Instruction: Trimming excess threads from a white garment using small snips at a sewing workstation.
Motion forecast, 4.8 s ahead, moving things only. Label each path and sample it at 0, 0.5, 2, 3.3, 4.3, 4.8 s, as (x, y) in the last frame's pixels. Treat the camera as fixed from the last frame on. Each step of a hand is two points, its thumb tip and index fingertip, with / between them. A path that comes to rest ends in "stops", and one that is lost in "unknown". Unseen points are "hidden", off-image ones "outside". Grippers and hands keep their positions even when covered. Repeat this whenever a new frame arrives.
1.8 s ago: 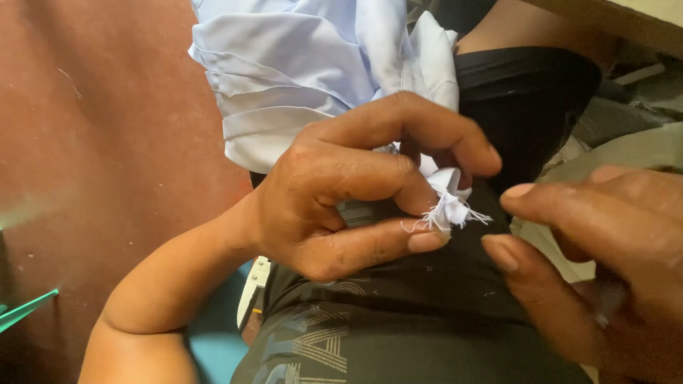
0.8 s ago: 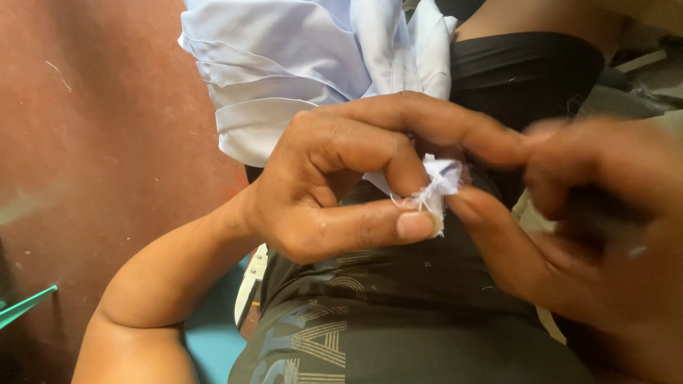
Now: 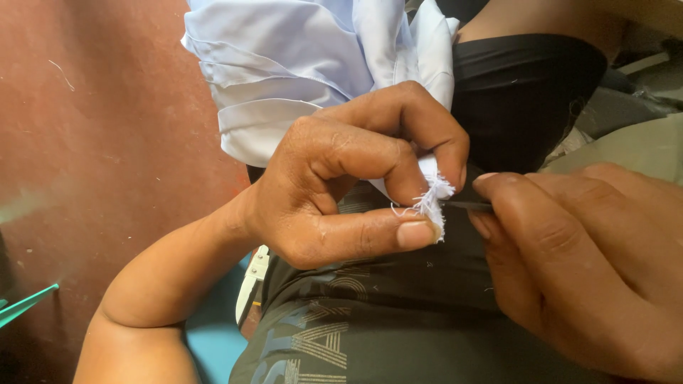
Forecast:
black scissors: (486, 207) (483, 212) (553, 236) (486, 210) (549, 249) (602, 194)
left hand: (429, 227)/(410, 221) (433, 231)/(410, 222) (426, 186)/(425, 200) (432, 214)/(422, 211) (435, 204)/(429, 207) (434, 217)/(417, 220)
right hand: (495, 210)/(486, 183) (500, 215)/(496, 182) (476, 193)/(472, 193) (501, 211)/(495, 192) (493, 186)/(479, 185) (501, 242)/(589, 126)

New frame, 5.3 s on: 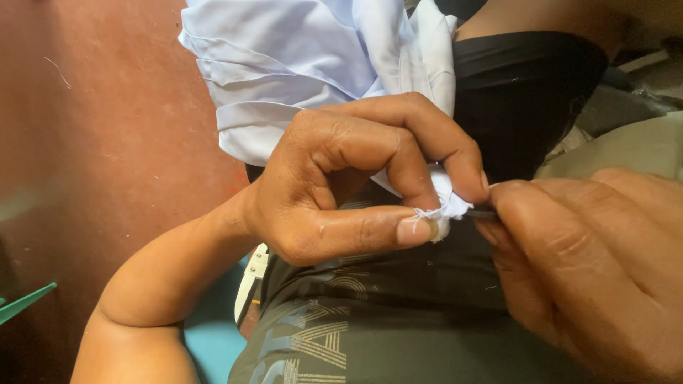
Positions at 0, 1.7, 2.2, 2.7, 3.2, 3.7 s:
white garment: (329, 73) (313, 64) (319, 67) (306, 70) (307, 72) (315, 70)
black scissors: (489, 214) hidden hidden (615, 218) (483, 226) (493, 213)
left hand: (430, 228)/(426, 222) (456, 235)/(438, 199) (436, 204)/(434, 206) (437, 194)/(420, 191) (438, 200)/(418, 212) (436, 211)/(424, 206)

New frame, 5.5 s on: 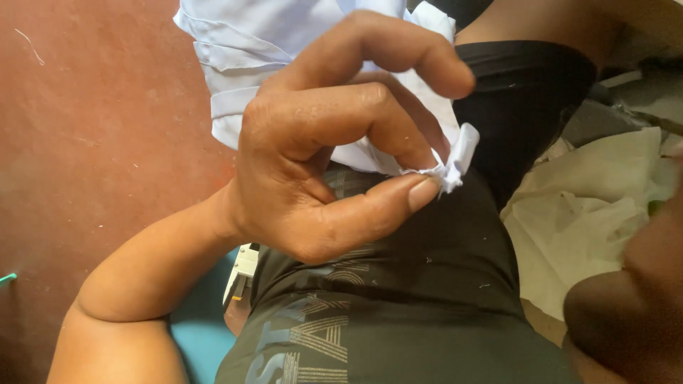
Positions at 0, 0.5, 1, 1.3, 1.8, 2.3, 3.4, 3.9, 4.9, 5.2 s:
white garment: (283, 48) (284, 31) (169, 5) (142, 30) (142, 38) (194, 28) (354, 80) (384, 81) (231, 45) (229, 37)
left hand: (433, 168)/(423, 164) (416, 132)/(415, 113) (364, 85)/(363, 12) (370, 95)/outside (361, 63)/outside (394, 117)/outside (416, 145)/(406, 17) (417, 138)/(420, 22) (394, 153)/(410, 43) (399, 165)/(427, 48)

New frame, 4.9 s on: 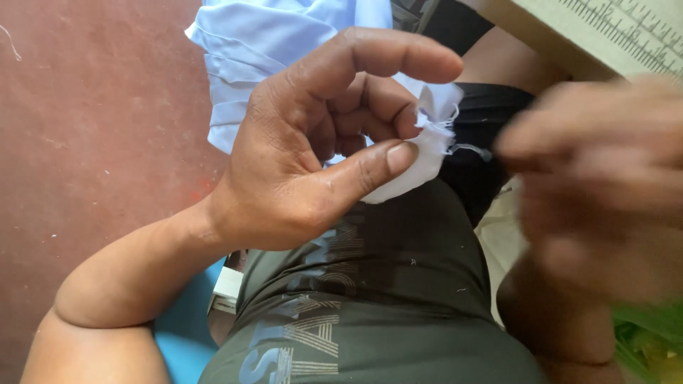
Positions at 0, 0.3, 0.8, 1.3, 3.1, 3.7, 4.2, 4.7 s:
white garment: (299, 48) (302, 41) (304, 56) (309, 56) (346, 103) (372, 148) (385, 130) (212, 150)
left hand: (422, 148)/(440, 64) (429, 155)/(453, 68) (435, 179)/(466, 90) (428, 178)/(464, 35) (404, 240)/(448, 212) (218, 167)/(222, 154) (189, 91)/(190, 76) (122, 73)/(107, 72)
right hand: (551, 181)/(587, 192) (475, 162)/(491, 132) (460, 184)/(473, 191) (491, 182)/(502, 156) unknown

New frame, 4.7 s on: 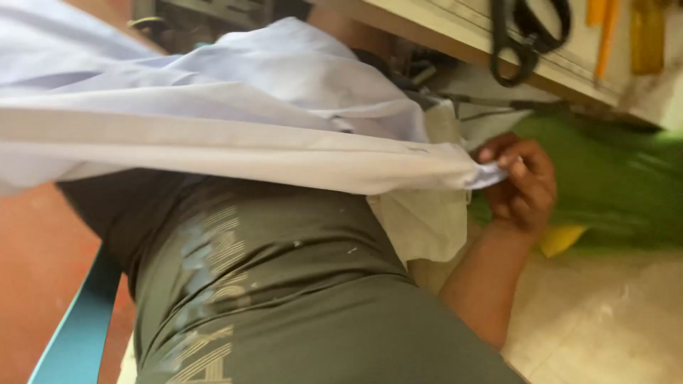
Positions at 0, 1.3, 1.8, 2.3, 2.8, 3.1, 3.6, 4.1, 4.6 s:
white garment: (256, 112) (472, 93) (498, 123) (501, 130) (376, 50) (387, 49) (458, 98) (432, 46) (501, 61)
black scissors: (523, 27) hidden hidden (639, 273) (535, 251) (538, 253) (618, 203) (548, 248) (539, 250)
left hand: (188, 12)/(174, 6) (471, 160)/(460, 155) (485, 171)/(466, 160) (502, 157)/(492, 148) (545, 192)/(551, 180) (554, 196)/(565, 186) (553, 271)/(568, 270) (532, 174)/(536, 140) (538, 184)/(534, 148)
right hand: (517, 170)/(506, 167) (481, 184)/(492, 140) unknown

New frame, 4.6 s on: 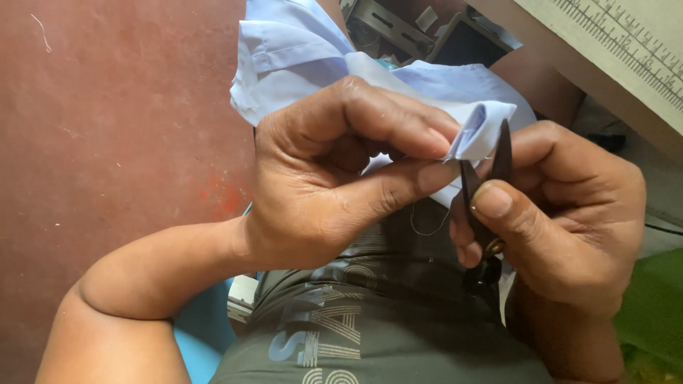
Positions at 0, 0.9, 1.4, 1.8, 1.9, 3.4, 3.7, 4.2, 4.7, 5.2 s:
white garment: (384, 80) (411, 81) (415, 90) (426, 86) (428, 88) (382, 90) (375, 99) (498, 22) (455, 118) (455, 152)
black scissors: (490, 235) (502, 222) (501, 225) (501, 228) (503, 229) (519, 194) (504, 184) (564, 116) (493, 164) (489, 186)
left hand: (444, 182)/(428, 152) (446, 162)/(423, 138) (444, 173)/(430, 153) (453, 165)/(422, 123) (449, 166)/(417, 129) (464, 184)/(424, 175) (452, 156)/(436, 172) (466, 117)/(466, 123) (452, 156)/(451, 164) (440, 183)/(433, 190)
right hand: (484, 192)/(482, 184) (489, 169)/(486, 167) (488, 172)/(483, 173) (490, 176)/(485, 173) (490, 175)/(485, 177) (473, 165)/(470, 167) (535, 166)/(489, 123) (552, 113)/(573, 110) (471, 168)/(466, 164) (459, 183)/(448, 177)

